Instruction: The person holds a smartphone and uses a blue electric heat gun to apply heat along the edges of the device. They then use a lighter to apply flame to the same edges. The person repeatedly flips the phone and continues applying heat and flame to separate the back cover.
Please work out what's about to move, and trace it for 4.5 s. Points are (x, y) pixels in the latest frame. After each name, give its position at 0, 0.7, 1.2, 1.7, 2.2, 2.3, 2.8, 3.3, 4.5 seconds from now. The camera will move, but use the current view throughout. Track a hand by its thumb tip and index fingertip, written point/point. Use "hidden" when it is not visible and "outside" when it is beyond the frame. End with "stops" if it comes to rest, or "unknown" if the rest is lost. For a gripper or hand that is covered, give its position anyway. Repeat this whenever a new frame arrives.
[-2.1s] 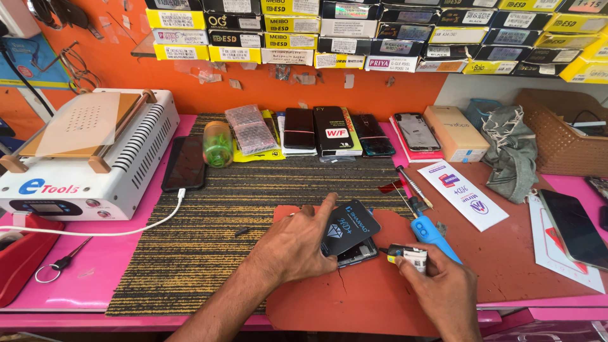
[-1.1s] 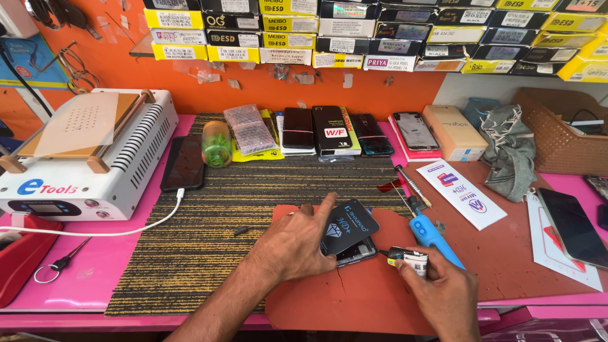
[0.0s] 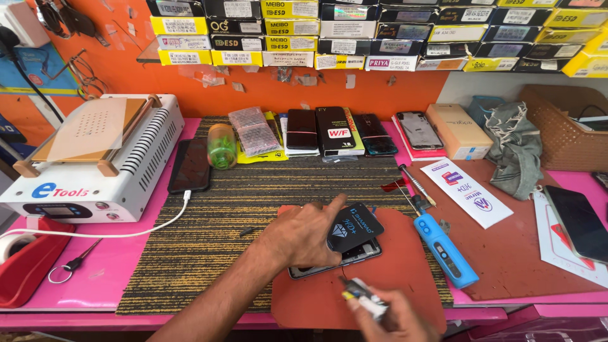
black, white and yellow glue tube: (365, 298) (322, 298) (328, 297) (329, 297) (323, 298) (335, 296) (338, 295) (352, 291) (365, 286)
right hand: (359, 299)/(367, 288) (312, 301)/(327, 288) (318, 301)/(333, 289) (321, 299)/(337, 288) (316, 300)/(331, 290) (324, 296)/(339, 287) (328, 296)/(344, 288) (343, 294)/(357, 286) (355, 286)/(370, 282)

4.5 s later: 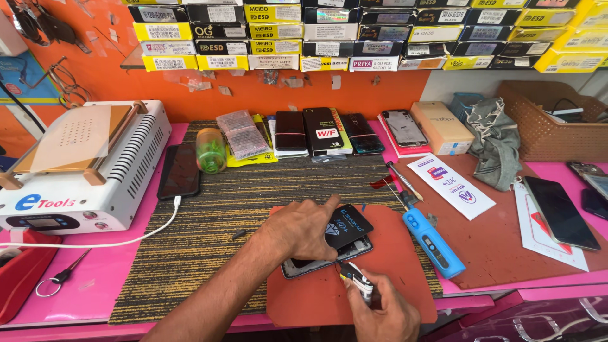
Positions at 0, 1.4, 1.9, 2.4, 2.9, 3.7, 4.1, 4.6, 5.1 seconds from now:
black, white and yellow glue tube: (358, 282) (371, 281) (370, 279) (378, 278) (394, 271) (391, 271) (389, 271) (374, 275) (396, 266)
right hand: (349, 283)/(363, 278) (363, 280)/(376, 272) (363, 279)/(378, 271) (371, 277)/(384, 266) (383, 271)/(397, 265) (380, 273)/(394, 265) (380, 272)/(395, 265) (369, 277)/(382, 265) (385, 270)/(397, 255)

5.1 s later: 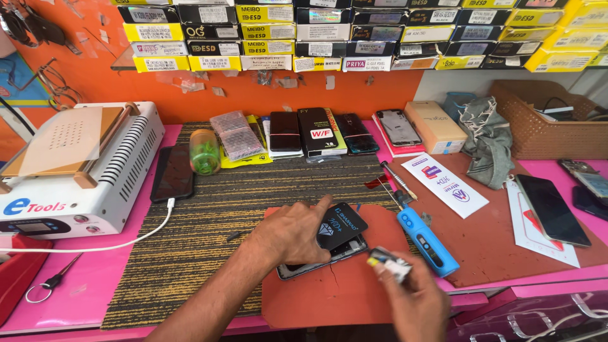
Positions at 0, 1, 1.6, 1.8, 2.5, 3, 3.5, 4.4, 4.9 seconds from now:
smartphone with loose black HD+ screen: (323, 241) (328, 232) (328, 226) (327, 223) (323, 234) (322, 238) (324, 247) (333, 234) (337, 236)
black, white and yellow glue tube: (389, 264) (404, 221) (385, 194) (363, 180) (356, 181) stops
left hand: (319, 256)/(322, 194) (319, 256)/(322, 189) (319, 254)/(319, 185) (320, 251)/(318, 183) (323, 258)/(323, 182) (289, 251)/(252, 204) (284, 289)/(240, 252) (340, 236)/(282, 205) (349, 235)/(289, 201)
right hand: (379, 269)/(391, 253) (397, 221)/(408, 210) (379, 197)/(384, 184) (360, 183)/(363, 174) (357, 254)/(326, 203) (352, 254)/(323, 210) (347, 269)/(329, 220) (344, 261)/(361, 235) (343, 268)/(356, 233)

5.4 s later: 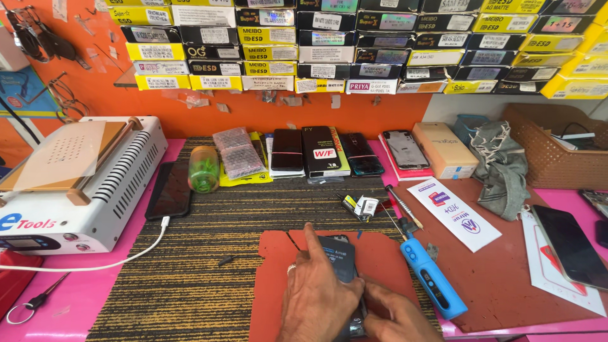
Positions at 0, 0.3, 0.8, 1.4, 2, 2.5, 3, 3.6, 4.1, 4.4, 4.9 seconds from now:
smartphone with loose black HD+ screen: (335, 278) (335, 282) (332, 284) (307, 281) (305, 279) (316, 278) (315, 282) stops
black, white and yellow glue tube: (360, 206) (360, 206) (360, 206) (360, 206) (361, 208) (380, 200) (418, 279) (386, 328) (333, 310) (326, 311) (323, 311)
left hand: (357, 282)/(298, 226) (345, 292)/(305, 230) (344, 312)/(308, 246) (336, 297)/(298, 238) (328, 284)/(290, 225) (333, 291)/(318, 219) (327, 291)/(321, 219) (325, 293)/(324, 220) (321, 291)/(324, 220) stops
right hand: (370, 322)/(357, 278) (366, 322)/(353, 282) (369, 322)/(362, 276) (340, 322)/(343, 284) (388, 228)/(375, 198) (386, 203)/(379, 196) (415, 313)/(417, 296) (387, 338)/(387, 297) (330, 320)/(327, 298) (320, 320)/(318, 299) (319, 321)/(316, 299)

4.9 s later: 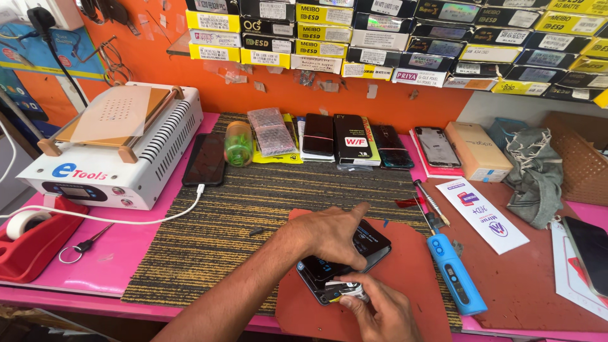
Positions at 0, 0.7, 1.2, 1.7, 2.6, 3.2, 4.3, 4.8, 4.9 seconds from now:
smartphone with loose black HD+ screen: (343, 258) (344, 259) (347, 260) (358, 249) (356, 248) (357, 249) (357, 253) stops
black, white and yellow glue tube: (345, 291) (346, 293) (381, 314) (343, 292) (333, 271) (333, 273) (358, 310) (344, 304) (343, 303)
left hand: (352, 269)/(358, 206) (354, 269)/(359, 206) (359, 272)/(365, 209) (362, 267)/(397, 211) (355, 263)/(394, 210) stops
right hand: (345, 298)/(343, 277) (344, 299)/(342, 280) (380, 304)/(370, 287) (352, 285)/(345, 276) (330, 275)/(338, 259) (330, 276)/(339, 260) (356, 313)/(370, 300) (339, 307)/(352, 299) (339, 308)/(351, 299)

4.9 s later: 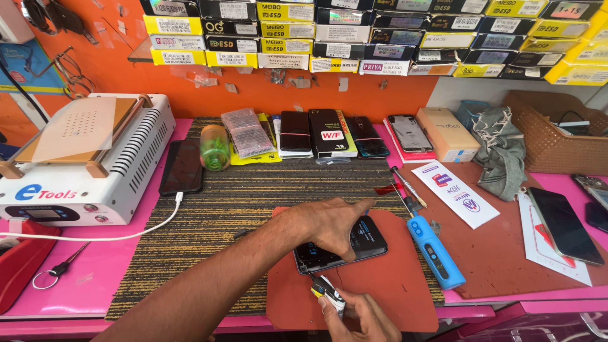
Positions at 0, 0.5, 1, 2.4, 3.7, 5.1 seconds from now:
black, white and yellow glue tube: (329, 294) (326, 295) (342, 291) (344, 289) (385, 280) (397, 276)
right hand: (326, 299)/(338, 289) (325, 300)/(337, 289) (338, 295)/(349, 283) (343, 294)/(355, 285) (379, 284)/(391, 277) (394, 279)/(404, 274)

